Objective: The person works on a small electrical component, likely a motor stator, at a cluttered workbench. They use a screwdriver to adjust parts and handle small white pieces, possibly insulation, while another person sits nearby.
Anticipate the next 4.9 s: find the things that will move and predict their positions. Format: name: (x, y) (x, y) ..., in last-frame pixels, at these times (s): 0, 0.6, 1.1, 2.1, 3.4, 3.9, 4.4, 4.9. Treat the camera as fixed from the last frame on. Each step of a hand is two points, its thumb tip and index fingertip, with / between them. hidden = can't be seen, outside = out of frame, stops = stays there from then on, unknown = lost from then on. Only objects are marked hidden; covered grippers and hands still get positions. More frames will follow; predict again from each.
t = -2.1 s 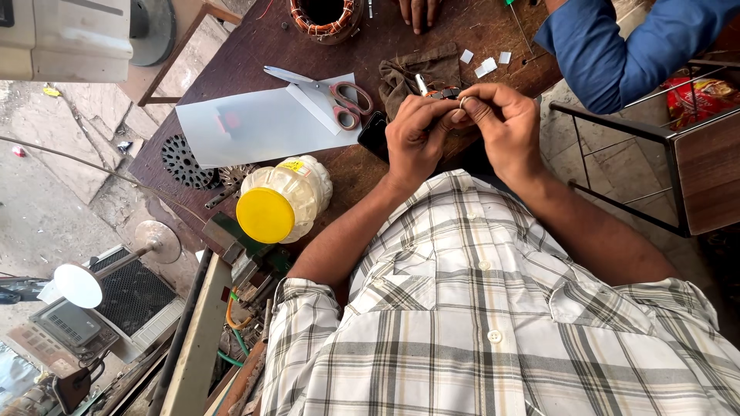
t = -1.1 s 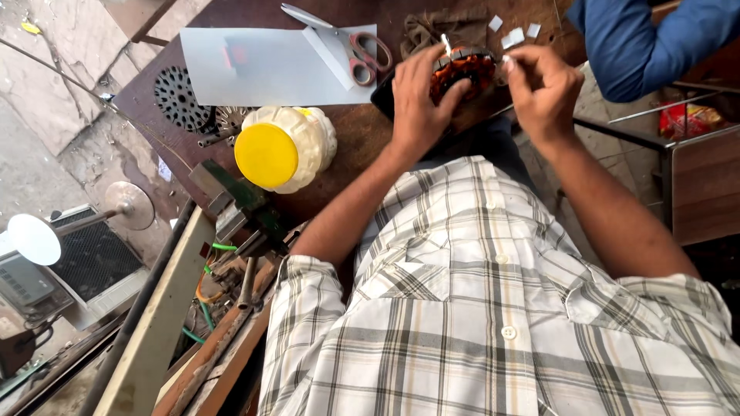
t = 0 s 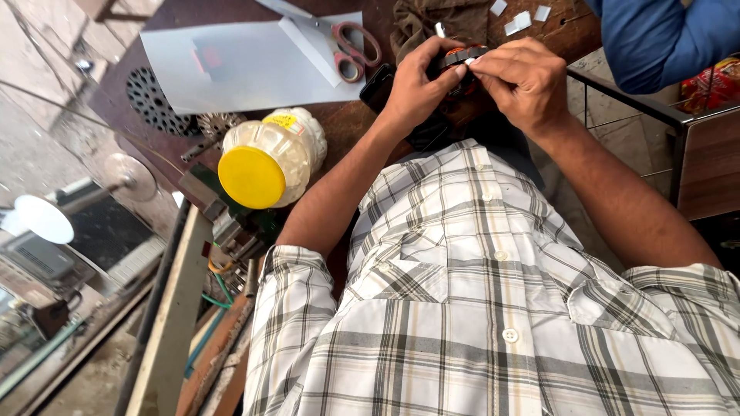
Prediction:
copper-wound stator with shaft: (461, 65) (464, 64) (466, 64) (470, 92) (482, 95) (477, 89) (484, 86) (484, 71)
left hand: (463, 69)/(462, 52) (470, 68)/(467, 48) (474, 69)/(470, 48) (471, 117)/(467, 84) (468, 124)/(470, 102) (472, 124)/(465, 97) (467, 111)/(477, 73) (471, 79)/(480, 46)
right hand: (479, 70)/(477, 68) (483, 65)/(479, 67) (487, 64)/(484, 66) (477, 109)/(487, 76) (476, 114)/(483, 83) (477, 114)/(481, 81) (526, 57)/(524, 50) outside/(552, 8)

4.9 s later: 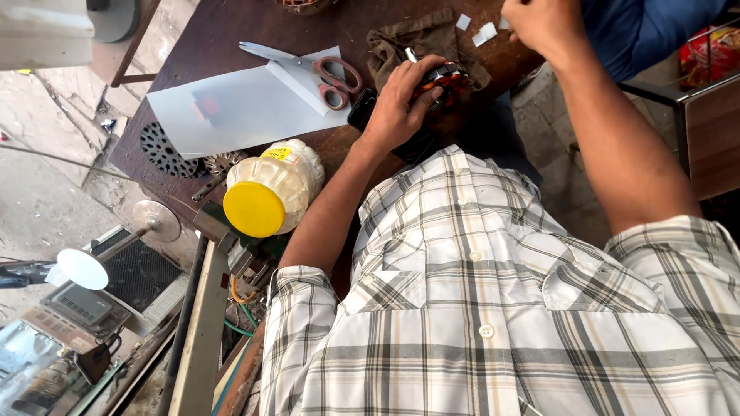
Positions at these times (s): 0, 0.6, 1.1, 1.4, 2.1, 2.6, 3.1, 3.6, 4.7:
copper-wound stator with shaft: (441, 84) (428, 83) (415, 79) (428, 85) (430, 78) (425, 82) (435, 88) (435, 88) (427, 83)
green-handled screwdriver: hidden (492, 29) (462, 35) (509, 19) (502, 1) outside stops
small white insulation piece: (462, 22) (462, 22) (462, 22) (462, 22) (462, 22) (452, 17) (446, 52) (446, 73) (465, 70)
left hand: (437, 90)/(439, 59) (443, 90)/(431, 60) (442, 79)/(430, 56) (443, 87)/(438, 53) (438, 83)/(438, 54) (431, 86)/(430, 57) (441, 56)/(444, 54) (443, 82)/(440, 77) (446, 103)/(411, 65)
right hand: (511, 0)/(510, 9) (455, 59)/(470, 45) (439, 55)/(451, 50) (467, 46)/(479, 39) (480, 29)/(487, 20) (462, 10)/(456, 12) (463, 46)/(453, 43) (458, 73)/(450, 66) (465, 71)/(467, 61)

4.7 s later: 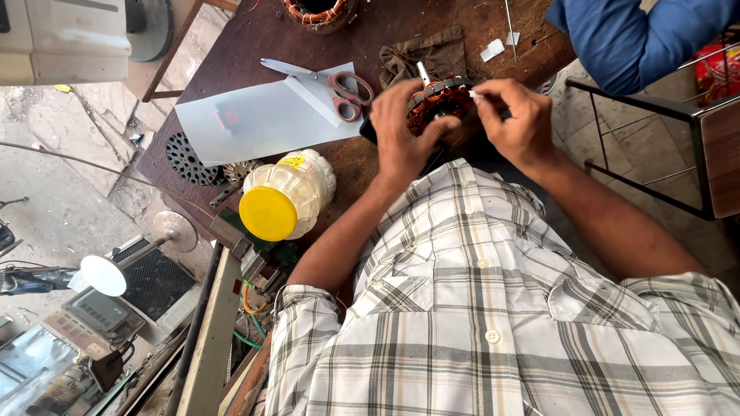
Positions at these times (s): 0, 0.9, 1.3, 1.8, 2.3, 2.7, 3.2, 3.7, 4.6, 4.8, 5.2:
copper-wound stator with shaft: (438, 104) (439, 102) (425, 112) (442, 147) (434, 110) (440, 115) (444, 117) (450, 112) (446, 114) (450, 109) (452, 100)
small white insulation piece: (474, 95) (447, 97) hidden hidden hidden hidden hidden hidden hidden hidden hidden
left hand: (455, 125)/(424, 89) (444, 105)/(442, 90) (453, 113)/(445, 101) (483, 108)/(474, 82) (445, 101)/(442, 81) (440, 123)/(435, 102) (444, 129)/(436, 108) (447, 134)/(448, 113) (446, 125)/(441, 110) (447, 120)/(444, 105) (445, 113)/(440, 83)
right hand: (474, 96)/(476, 87) (459, 107)/(453, 99) (465, 117)/(455, 108) (486, 100)/(479, 91) (453, 90)/(455, 65) (446, 118)/(448, 88) (450, 125)/(453, 99) (454, 125)/(456, 96) (458, 119)/(453, 95) (460, 116)/(456, 88) (459, 103)/(457, 73)

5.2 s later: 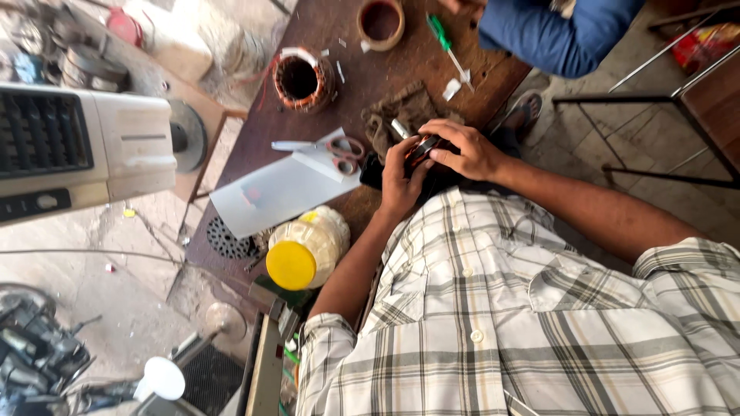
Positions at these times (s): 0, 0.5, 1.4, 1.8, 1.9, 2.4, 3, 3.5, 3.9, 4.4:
copper-wound stator with shaft: (422, 150) (407, 145) (399, 135) (414, 142) (411, 142) (405, 143) (402, 144) (409, 139) (399, 126) (409, 140)
green-handled screwdriver: (447, 49) (437, 63) (399, 104) (435, 82) (429, 84) (421, 52) (444, 49) stops
small white insulation piece: (465, 76) hidden hidden hidden hidden hidden hidden (425, 120) (409, 115) (414, 132)
left hand: (427, 161)/(414, 139) (409, 146)/(396, 126) (412, 137)/(399, 124) (417, 144)/(408, 125) (417, 143)/(409, 125) (409, 142)/(399, 125) (398, 144)/(377, 126) (411, 139)/(389, 121) (406, 128)/(395, 114) (417, 141)/(405, 123)
right hand: (436, 150)/(427, 127) (444, 79)/(449, 77) (394, 124)/(403, 118) (418, 108)/(424, 102) (417, 110)/(422, 104) (425, 88)/(426, 79) (430, 101)/(431, 96) (429, 119)/(425, 111) (419, 114)/(416, 110) (425, 129)/(419, 125)

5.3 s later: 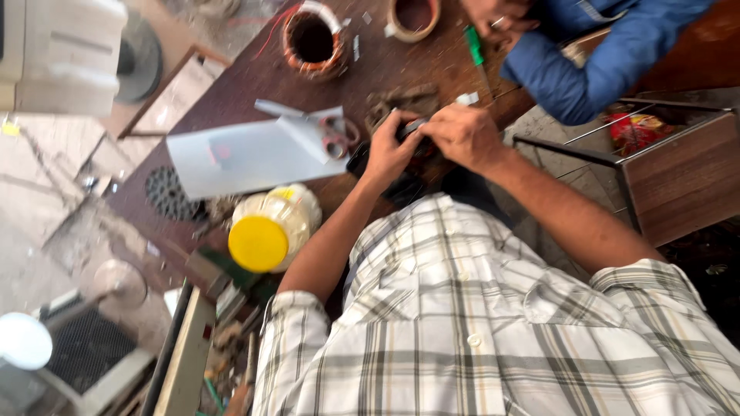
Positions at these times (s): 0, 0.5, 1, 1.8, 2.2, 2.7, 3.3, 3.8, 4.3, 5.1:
copper-wound stator with shaft: (412, 131) (417, 133) (424, 155) (422, 154) (425, 154) (424, 143) (418, 145) (413, 137) (409, 136) (415, 137)
green-handled screwdriver: (479, 61) (479, 61) (479, 61) (479, 61) (479, 61) (479, 61) (488, 60) (467, 85) (464, 119) (468, 92)
left hand: (418, 133)/(413, 123) (416, 143)/(413, 130) (420, 181)/(418, 154) (425, 170)/(419, 150) (427, 160)/(429, 143) (414, 150)/(416, 125) (415, 144)/(406, 125) (419, 139)/(411, 122) stops
right hand: (427, 133)/(421, 128) (421, 137)/(423, 125) (429, 167)/(429, 141) (430, 167)/(432, 144) (433, 159)/(432, 139) (440, 126)/(439, 115) (468, 94)/(472, 94) (429, 111)/(438, 100) (429, 123)/(435, 123) (431, 117)/(436, 119)

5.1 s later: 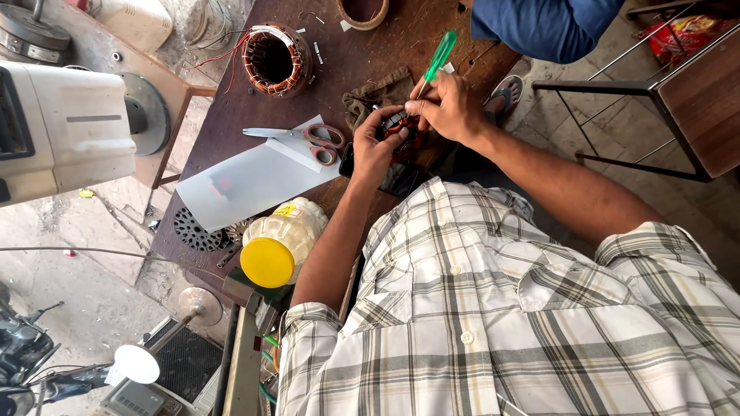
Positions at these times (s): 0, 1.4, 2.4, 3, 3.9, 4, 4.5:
green-handled screwdriver: (430, 75) (459, 35) stops
small white insulation piece: hidden (431, 70) (419, 139) (417, 141) (427, 121) (424, 122) (415, 140)
left hand: (406, 132)/(401, 111) (397, 133)/(393, 117) (420, 146)/(418, 143) (417, 148)/(413, 145) (406, 144)/(378, 119) (404, 139)/(378, 109) (410, 141)/(407, 137)
right hand: (411, 103)/(418, 102) (437, 86)/(432, 81) (429, 134)/(421, 135) (426, 142)/(417, 130) (433, 122)/(432, 116) (433, 121)/(433, 114) (419, 145)/(415, 133)

